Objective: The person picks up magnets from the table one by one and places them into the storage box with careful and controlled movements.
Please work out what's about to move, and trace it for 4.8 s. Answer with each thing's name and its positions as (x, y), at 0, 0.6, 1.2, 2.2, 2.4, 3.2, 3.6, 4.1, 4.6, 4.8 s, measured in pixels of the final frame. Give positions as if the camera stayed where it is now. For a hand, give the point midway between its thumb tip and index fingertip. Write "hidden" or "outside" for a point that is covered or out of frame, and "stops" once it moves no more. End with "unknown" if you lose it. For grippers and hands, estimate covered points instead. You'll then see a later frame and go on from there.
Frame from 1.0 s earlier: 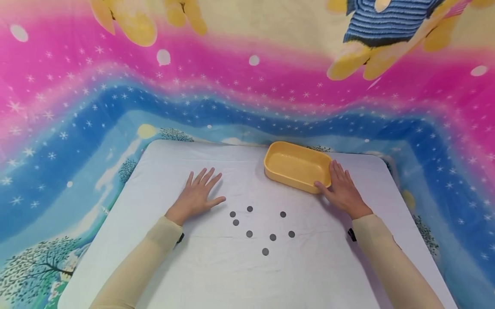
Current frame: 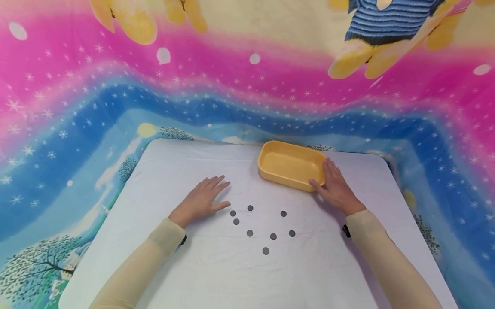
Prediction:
yellow plastic storage box: (292, 166) (282, 166) (276, 167) (268, 167) stops
dark round magnet: (233, 214) (233, 214) (233, 214) (234, 214) (234, 214) (237, 203) (243, 186) (252, 173) (257, 167) (260, 167)
left hand: (232, 194) (237, 202) (238, 209) (236, 214) (236, 214) (238, 205) (245, 186) (254, 174) (260, 168) (262, 168)
right hand: (322, 171) (312, 170) (305, 170) unknown

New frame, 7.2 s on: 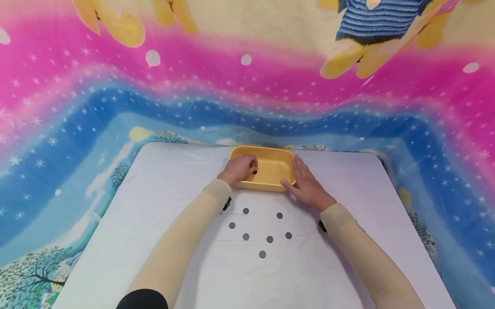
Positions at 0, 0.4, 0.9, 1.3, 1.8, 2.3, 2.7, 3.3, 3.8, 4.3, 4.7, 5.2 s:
dark round magnet: (246, 211) (246, 211) (246, 211) (246, 211) (246, 211) (246, 211) (246, 211) (246, 211) (246, 211) (245, 211) (246, 212) (247, 201)
left hand: (259, 168) (256, 169) (253, 175) (249, 185) (245, 199) (245, 205) (248, 210) (248, 212) (247, 212) (247, 213) (248, 212) (249, 202)

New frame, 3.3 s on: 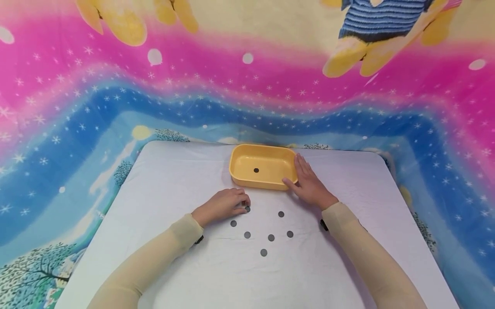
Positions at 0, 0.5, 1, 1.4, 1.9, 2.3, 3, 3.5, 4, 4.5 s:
dark round magnet: (247, 209) (248, 209) (247, 210) (248, 211) (249, 200) (246, 185) (251, 171) (253, 169) (254, 170) (253, 173)
left hand: (250, 211) (249, 210) (249, 211) (250, 211) (250, 201) (248, 186) (253, 171) stops

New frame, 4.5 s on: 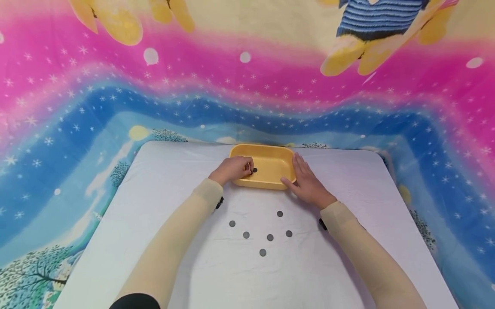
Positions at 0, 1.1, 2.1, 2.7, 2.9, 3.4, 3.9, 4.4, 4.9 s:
left hand: (253, 172) (252, 173) (253, 170) (246, 182) (243, 188) (236, 201) (234, 211) (235, 220) (235, 222)

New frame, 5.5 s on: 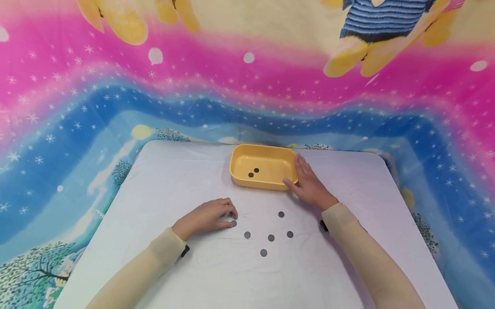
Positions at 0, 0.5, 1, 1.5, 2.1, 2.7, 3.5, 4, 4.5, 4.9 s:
dark round magnet: (234, 223) (234, 223) (233, 223) (233, 224) (235, 215) (237, 198) (246, 175) (252, 170) (258, 170) (260, 172)
left hand: (236, 223) (236, 225) (235, 225) (235, 225) (237, 216) (240, 198) (249, 175) (253, 171) (261, 170) (263, 171)

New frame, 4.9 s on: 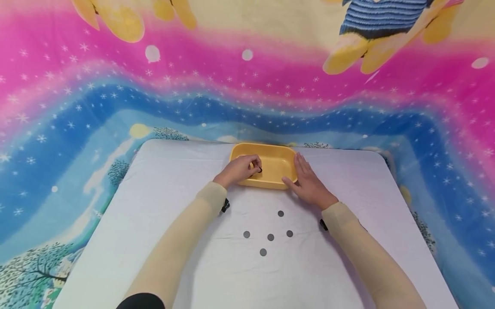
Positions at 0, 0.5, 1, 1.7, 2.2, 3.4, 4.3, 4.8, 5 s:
left hand: (262, 170) (264, 171) (263, 172) (262, 173) (262, 173) (256, 173) (252, 204) (251, 223) (251, 229)

